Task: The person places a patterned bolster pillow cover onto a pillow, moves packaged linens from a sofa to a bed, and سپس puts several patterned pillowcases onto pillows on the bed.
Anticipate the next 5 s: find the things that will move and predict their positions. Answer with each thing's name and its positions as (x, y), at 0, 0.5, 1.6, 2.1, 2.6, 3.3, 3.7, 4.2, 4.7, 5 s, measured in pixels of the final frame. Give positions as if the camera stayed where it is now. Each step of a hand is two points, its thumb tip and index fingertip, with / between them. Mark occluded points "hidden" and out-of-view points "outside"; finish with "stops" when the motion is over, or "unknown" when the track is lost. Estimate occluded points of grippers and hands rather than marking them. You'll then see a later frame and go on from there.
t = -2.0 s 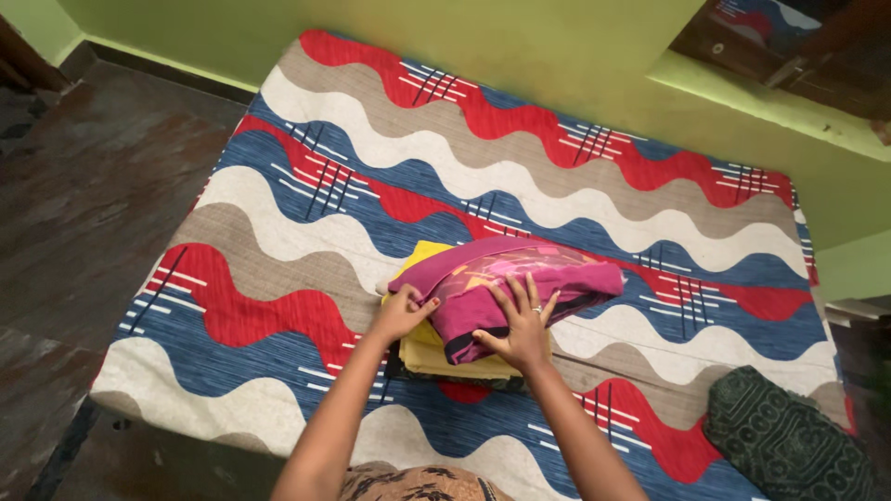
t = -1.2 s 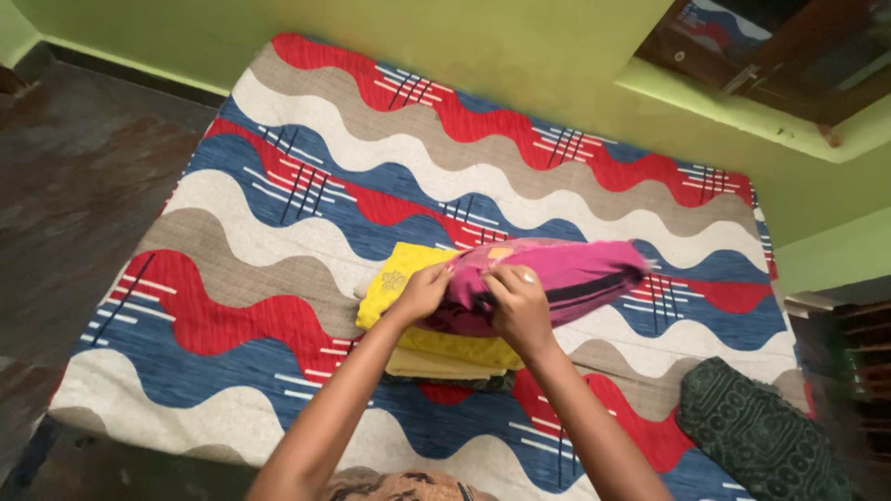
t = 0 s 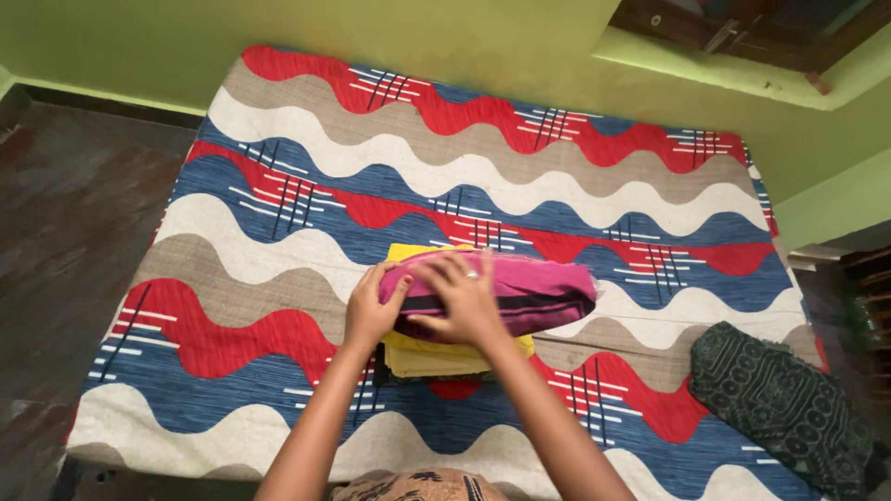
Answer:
pink pillow with black leaf-print cover: (490, 294) (473, 298) (436, 296) (474, 295) (463, 296) (441, 287) (417, 285) (406, 283) (400, 273) (418, 270)
left hand: (410, 280)/(398, 266) (392, 263)/(390, 265) (467, 271)/(453, 256) (465, 247)/(450, 248) (451, 252)/(453, 254) (417, 252)/(412, 259) (399, 262)/(399, 264) (372, 258)/(372, 263) (394, 304)/(385, 308) (413, 302)/(401, 305)
right hand: (414, 319)/(418, 267) (567, 269)/(566, 270) (504, 285)/(497, 287) (504, 253)/(493, 245) (469, 258)/(497, 229) (441, 260)/(470, 214) (409, 259)/(447, 210) (406, 284)/(424, 218) (409, 291)/(441, 232) (430, 280)/(464, 233)

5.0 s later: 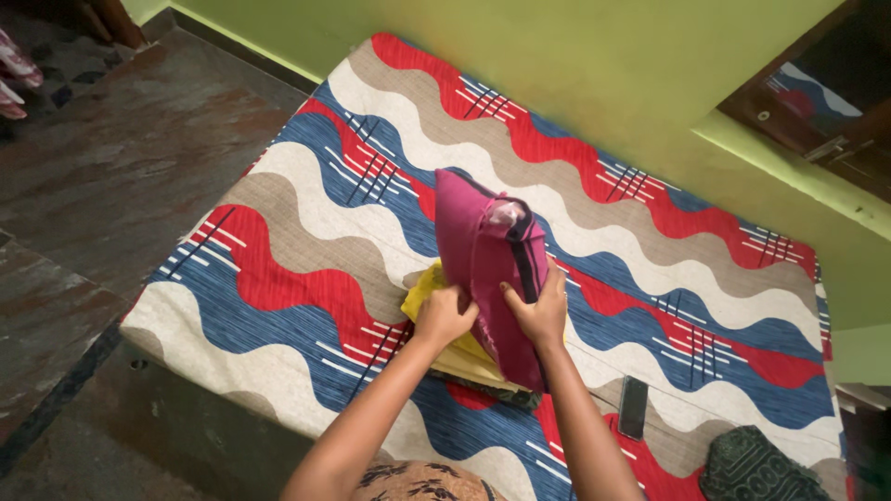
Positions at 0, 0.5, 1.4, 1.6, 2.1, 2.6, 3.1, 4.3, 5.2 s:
pink pillow with black leaf-print cover: (491, 276) (535, 280) (494, 291) (488, 278) (471, 251) (484, 250) (484, 254) (468, 243) (500, 307)
left hand: (476, 303)/(462, 303) (512, 259)/(509, 261) (484, 308)/(460, 308) (466, 312)/(449, 317) (420, 272)/(417, 277) (445, 289)/(437, 291) (445, 286)/(445, 294) (439, 249)/(430, 231) (527, 338)/(516, 294)
right hand: (503, 287)/(546, 254) (553, 273)/(596, 267) (487, 317)/(511, 281) (473, 290)/(498, 257) (435, 334)/(445, 285) (459, 299)/(458, 269) (461, 298)/(460, 275) (543, 274)/(534, 268) (523, 330)/(527, 305)

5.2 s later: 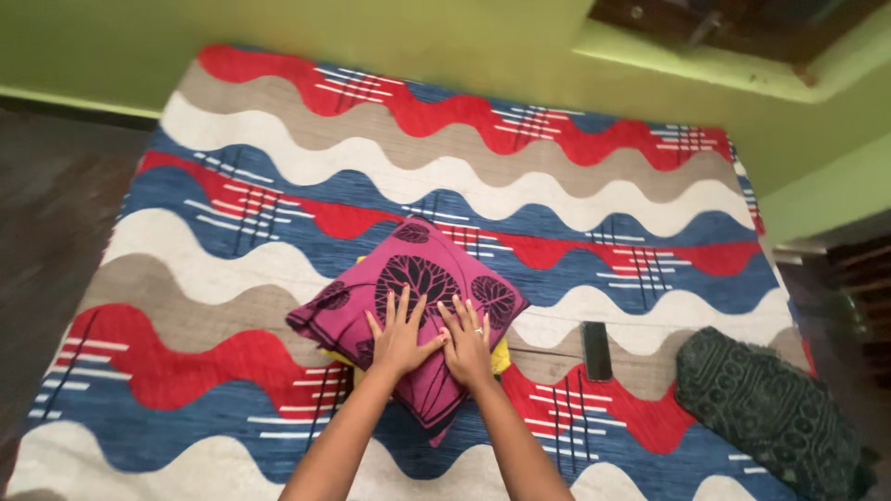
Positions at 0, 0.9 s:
pink pillow with black leaf-print cover: (411, 313) (396, 286)
left hand: (445, 340)/(424, 294) (415, 328)/(395, 290)
right hand: (441, 331)/(439, 302) (566, 359)/(596, 357)

